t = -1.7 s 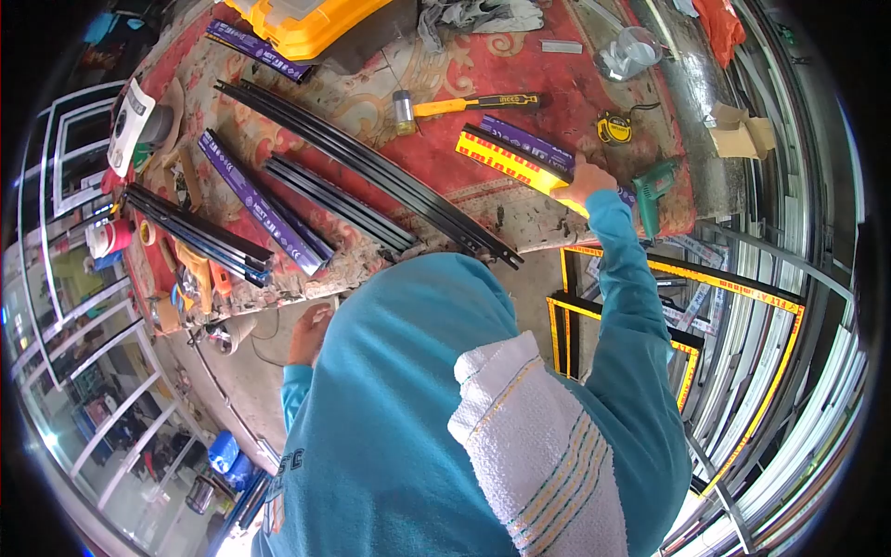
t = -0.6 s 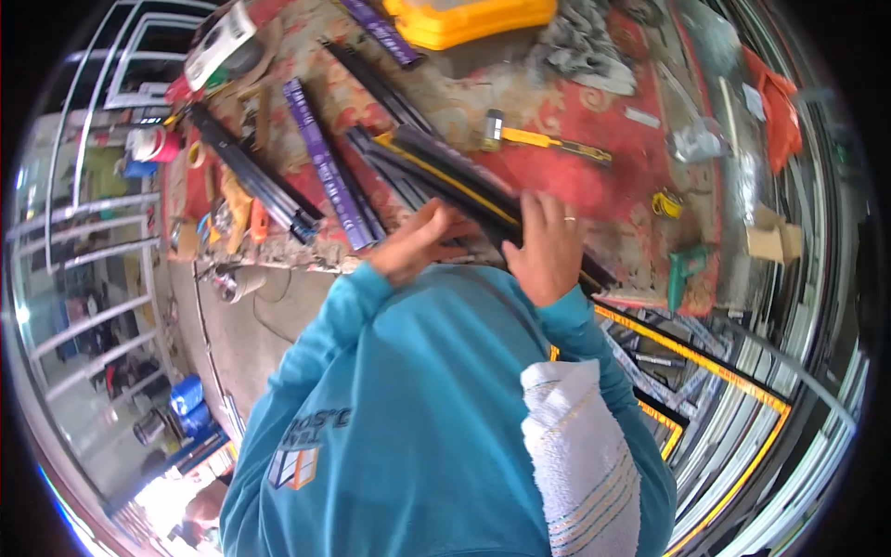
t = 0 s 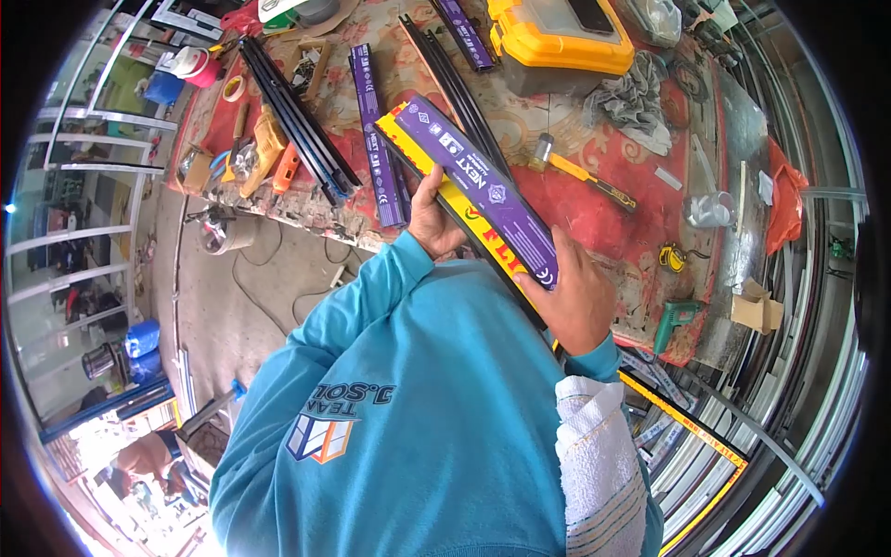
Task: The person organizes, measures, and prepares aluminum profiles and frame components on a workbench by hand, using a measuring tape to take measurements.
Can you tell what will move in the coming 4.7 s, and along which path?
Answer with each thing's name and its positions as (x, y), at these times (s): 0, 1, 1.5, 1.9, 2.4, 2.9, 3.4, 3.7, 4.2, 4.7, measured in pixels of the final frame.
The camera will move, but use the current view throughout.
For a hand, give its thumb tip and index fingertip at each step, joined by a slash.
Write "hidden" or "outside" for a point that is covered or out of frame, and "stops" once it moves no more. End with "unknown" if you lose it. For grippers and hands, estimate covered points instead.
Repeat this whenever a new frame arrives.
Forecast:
short aluminum profile with yellow film: (466, 219) (572, 237) (568, 239) (560, 237) stops
short aluminum profile with purple film: (477, 188) (582, 226) (578, 226) (578, 237) stops
long black profile with blue film: (288, 125) (288, 125) (288, 125) (288, 125) (265, 105) (268, 122) (392, 114) (504, 140) (468, 146) (433, 141)
long black profile with blue film: (302, 117) (302, 117) (302, 117) (302, 117) (281, 95) (284, 109) (409, 104) (525, 133) (487, 138) (453, 133)
left hand: (431, 164)/(476, 159) (496, 240)/(493, 241) (442, 241)/(439, 239) (379, 253)/(376, 257) (315, 245)/(318, 244) (289, 220)/(295, 217) (357, 184)/(359, 180) (440, 201)/(441, 195) (473, 239)/(474, 225) (396, 168)/(364, 163)
right hand: (524, 275)/(561, 227) (583, 278)/(595, 260) (579, 267)/(606, 243) (467, 202)/(480, 164) (296, 181)/(315, 124) (288, 166)/(306, 146) (483, 250)/(505, 197) (567, 297)/(596, 252) (527, 309)/(557, 265) (499, 308)/(531, 262)

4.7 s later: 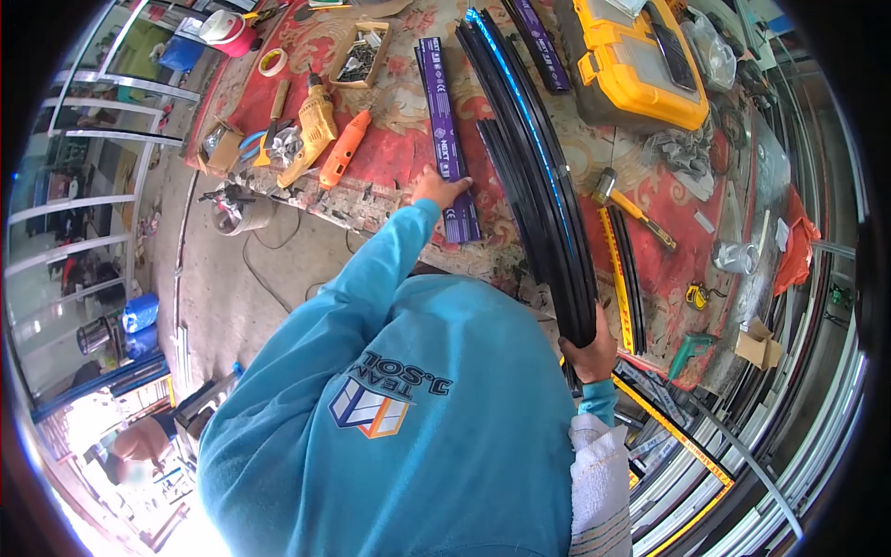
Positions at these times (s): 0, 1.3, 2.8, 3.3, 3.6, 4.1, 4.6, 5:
long black profile with blue film: (532, 174) (466, 142) (438, 128) stops
long black profile with blue film: (553, 170) (487, 135) (449, 122) stops
pair of purple-wrapped aluminum profiles: (445, 139) (369, 150) (439, 80) (462, 110) (466, 110) (454, 120) (460, 78) outside
left hand: (467, 183)/(429, 169) (341, 219)/(389, 187) (444, 143)/(444, 130) (469, 175)/(464, 156) (472, 184)/(469, 158) (469, 189)/(466, 158) (447, 162)/(442, 139) unknown
right hand: (565, 341)/(597, 302) (488, 267)/(522, 232) (435, 209)/(453, 169) (478, 234)/(486, 200) unknown

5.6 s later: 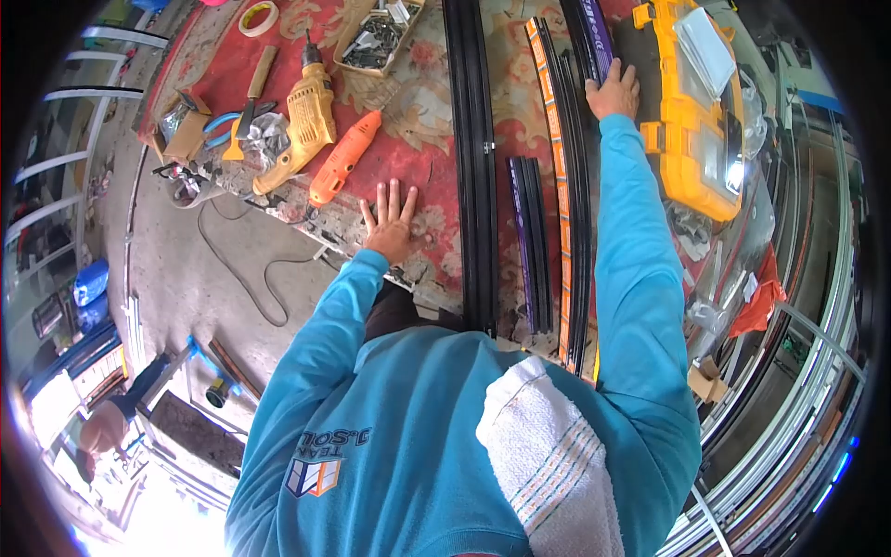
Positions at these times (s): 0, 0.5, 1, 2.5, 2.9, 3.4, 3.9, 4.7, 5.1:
long black profile with blue film: (469, 150) (469, 150) (474, 172) (421, 247) (353, 311) (569, 442) (475, 487) (424, 412) (407, 411)
long black profile with blue film: (486, 150) (486, 150) (493, 175) (501, 185) (494, 171) (490, 186) stops
pair of purple-wrapped aluminum profiles: (596, 31) (605, 79) stops
left hand: (429, 241)/(412, 187) (428, 240)/(413, 188) (479, 264)/(462, 230) (432, 367)/(423, 343) (385, 467)/(360, 433) (404, 541)/(410, 508) (430, 531)/(433, 490) (324, 457)/(402, 496) (341, 460)/(407, 490)
right hand: (592, 80)/(619, 61) (530, 292)/(545, 272) (483, 329)/(501, 318) (492, 325)/(517, 291) (488, 320)/(512, 285) (531, 406)/(513, 362) (528, 513)/(540, 490) (496, 403)/(480, 384) (487, 400)/(466, 388)

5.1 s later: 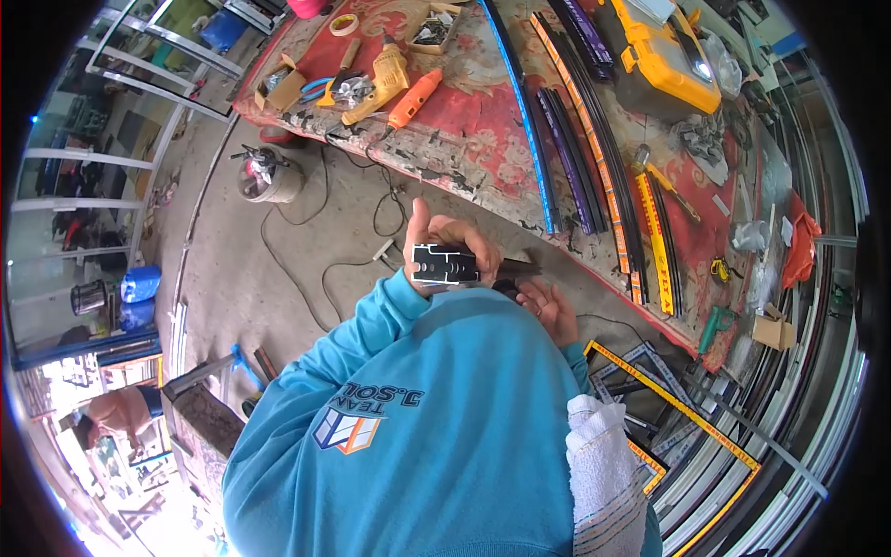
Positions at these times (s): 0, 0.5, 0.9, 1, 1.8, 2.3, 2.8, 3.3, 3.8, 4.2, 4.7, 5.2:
short aluminum profile with yellow film: (659, 242) (659, 242) (659, 242) (659, 242) (659, 242) (659, 242) (659, 242) (659, 242) (657, 230) (656, 231) (639, 246) (602, 175)
long black profile with blue film: (473, 266) (450, 272) (424, 264) (423, 263) (482, 268) (489, 258) (528, 245) (517, 248) (509, 245) (509, 244) (503, 237) (498, 190)
left hand: (404, 198)/(477, 270) (331, 192)/(419, 228) (311, 188)/(369, 212) (312, 187)/(366, 211) (362, 185)/(435, 210) (410, 280)/(483, 205) (531, 256)/(534, 233) (518, 263)/(523, 242) (512, 257)/(505, 238) (511, 254)/(497, 232) (514, 253)/(508, 233) (448, 140)/(479, 120)
right hand: (558, 285)/(534, 280) (530, 296)/(538, 274) (511, 305)/(511, 279) (509, 305)/(508, 279) (504, 300)/(510, 274) (504, 291)/(508, 269) (545, 278)/(549, 258) (627, 276)/(630, 267) (667, 282)/(677, 272) (669, 279)/(680, 272) (649, 321)/(667, 294) (667, 253)/(703, 198)

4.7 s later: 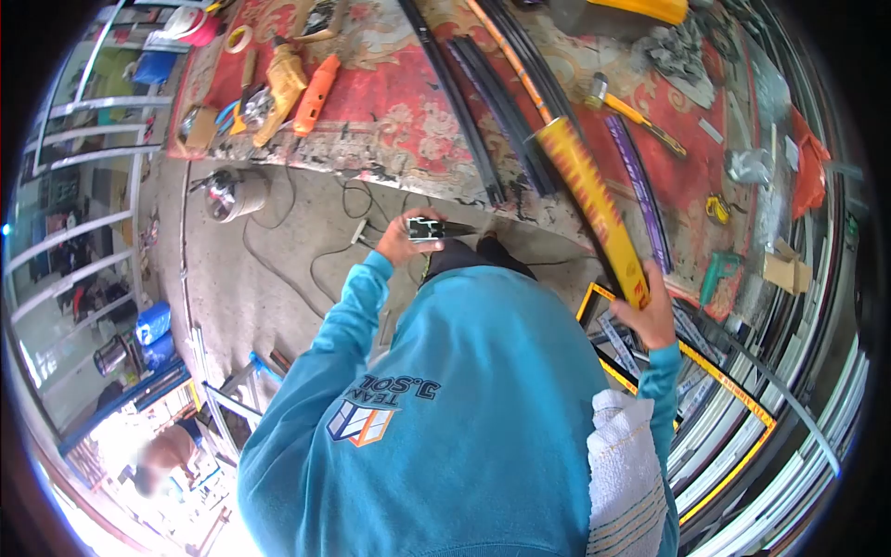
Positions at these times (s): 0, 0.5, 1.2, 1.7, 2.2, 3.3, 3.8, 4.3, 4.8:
short aluminum profile with yellow film: (599, 209) (487, 165) (527, 148) (653, 145) (671, 211) (564, 166) (543, 171) (553, 189) (558, 202)
long black profile with blue film: (432, 228) (344, 236) (339, 240) (340, 227) (358, 229) (331, 236) (351, 205) (366, 237) (373, 268)
left hand: (445, 246)/(440, 220) (263, 214)/(307, 156) (277, 181)/(328, 137) (246, 194)/(309, 159) (268, 208)/(324, 169) (208, 248)/(265, 195) (209, 175)/(224, 163) (143, 234)/(171, 208) (160, 277)/(170, 259)
right hand: (615, 305)/(641, 264) (599, 263)/(639, 195) (688, 250)/(705, 175) (683, 258)/(702, 207) (679, 274)/(674, 256) (599, 235)/(623, 201) (586, 242)/(602, 206) (586, 267)/(604, 231) (592, 298)/(613, 257)

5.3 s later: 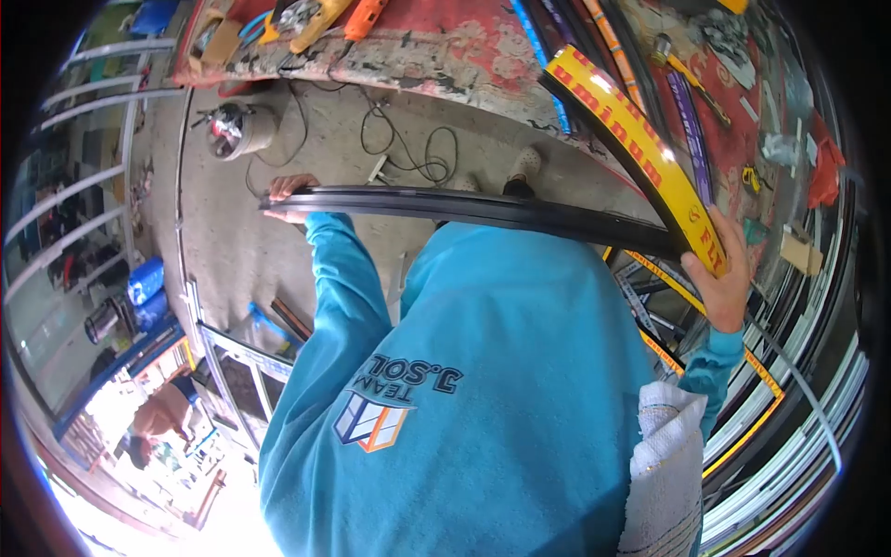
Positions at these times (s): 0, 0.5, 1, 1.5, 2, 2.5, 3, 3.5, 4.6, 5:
short aluminum profile with yellow film: (643, 150) (593, 180) (541, 159) (521, 163) (521, 164) (550, 167) (556, 172) (564, 173) (603, 186) (659, 126)
long black profile with blue film: (473, 209) (420, 213) (381, 218) (365, 236) (379, 206) (377, 190) (385, 198) (394, 197) (418, 191) (465, 183)
left hand: (259, 213)/(271, 196) (212, 223)/(213, 227) (185, 246)/(183, 250) (180, 272)/(176, 274) (188, 240)/(204, 206) (188, 241)/(215, 192) (197, 232)/(216, 180) (202, 223)/(223, 172) (213, 208)/(265, 152) (227, 219)/(283, 154)
right hand: (693, 256)/(714, 209) (656, 265)/(661, 214) (599, 244)/(598, 202) (575, 237)/(580, 200) (571, 243)/(589, 200) (590, 252)/(619, 195) (596, 260)/(624, 203) (601, 260)/(632, 203) (644, 238)/(664, 222) (682, 194)/(698, 177)

